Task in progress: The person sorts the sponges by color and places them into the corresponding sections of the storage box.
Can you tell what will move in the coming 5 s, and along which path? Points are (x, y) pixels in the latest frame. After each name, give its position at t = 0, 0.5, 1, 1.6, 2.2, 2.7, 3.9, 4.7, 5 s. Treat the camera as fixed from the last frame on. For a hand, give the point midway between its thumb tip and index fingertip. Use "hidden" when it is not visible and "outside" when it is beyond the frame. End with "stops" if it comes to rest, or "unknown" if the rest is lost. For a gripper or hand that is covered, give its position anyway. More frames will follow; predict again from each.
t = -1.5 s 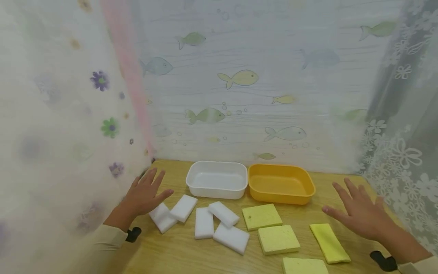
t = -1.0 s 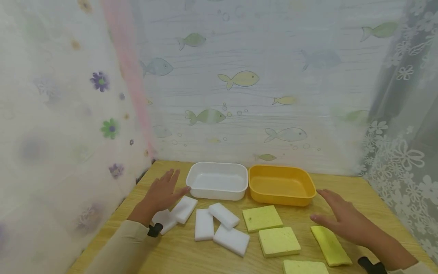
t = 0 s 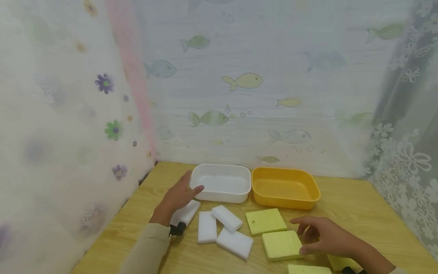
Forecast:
thick yellow sponge: (282, 245) (282, 245) (283, 244) (275, 224) (260, 200) (246, 183) (226, 175) (214, 181) (211, 182)
right hand: (294, 233) (293, 239) (293, 240) (287, 223) (271, 203) (255, 186) (234, 176) (221, 180) (218, 181)

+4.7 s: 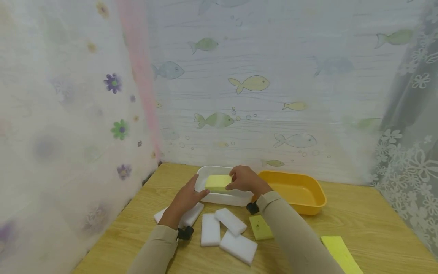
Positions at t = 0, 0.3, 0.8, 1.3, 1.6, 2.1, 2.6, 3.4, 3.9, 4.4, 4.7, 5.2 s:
yellow sponge with a dark spot: (261, 228) (261, 228) (261, 228) (261, 228) (261, 228) (261, 228) (261, 228) (261, 228) (261, 228) (281, 227) stops
right hand: (226, 182) (223, 183) (221, 186) (223, 186) (225, 184) (233, 185) (247, 192) (279, 211) (281, 222) stops

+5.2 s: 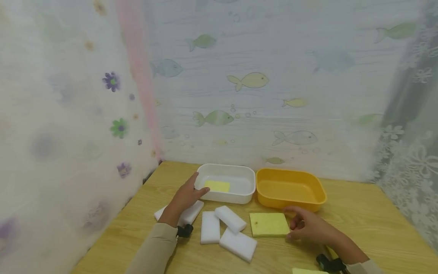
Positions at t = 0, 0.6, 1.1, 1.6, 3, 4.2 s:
yellow sponge with a dark spot: (270, 225) (269, 225) (271, 226) (270, 227) (267, 215) (248, 189)
right hand: (282, 222) (283, 227) (282, 226) (282, 227) (281, 217) (262, 192)

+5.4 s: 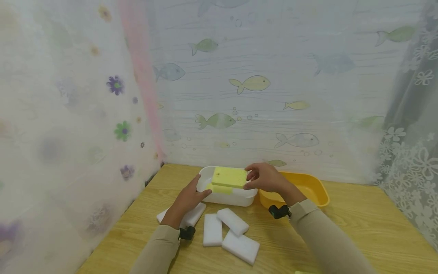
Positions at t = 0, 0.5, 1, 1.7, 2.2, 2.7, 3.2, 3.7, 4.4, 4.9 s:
yellow sponge with a dark spot: (230, 177) (223, 174) (220, 176) (218, 183) stops
right hand: (242, 179) (234, 176) (231, 178) (228, 184) (227, 186) (227, 187) (227, 188) (227, 188) (229, 185) (237, 188)

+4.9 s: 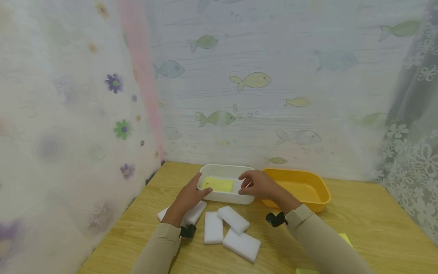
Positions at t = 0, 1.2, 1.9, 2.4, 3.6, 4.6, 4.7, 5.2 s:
thick yellow sponge: (307, 272) (307, 272) outside (300, 266) (290, 258) (290, 255) (290, 254) (289, 247)
folded yellow cloth: (346, 240) (346, 240) (340, 251) (320, 238) (312, 233) (312, 233) (312, 233) (316, 235)
right hand: (237, 187) (319, 239) (329, 260) (308, 258) (299, 254) (303, 256) (303, 255) (301, 246)

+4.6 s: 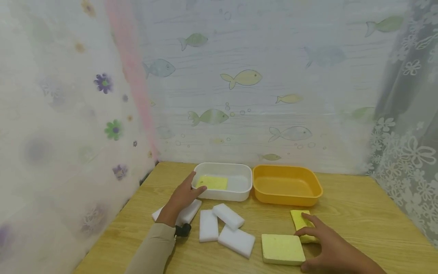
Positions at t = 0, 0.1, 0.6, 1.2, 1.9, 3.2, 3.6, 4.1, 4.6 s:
thick yellow sponge: (283, 249) (283, 248) (281, 241) (279, 215) (257, 185) (240, 176) (239, 182) stops
right hand: (296, 250) (296, 248) (295, 240) (293, 219) (266, 194) (242, 181) (239, 185) (239, 188) (242, 187)

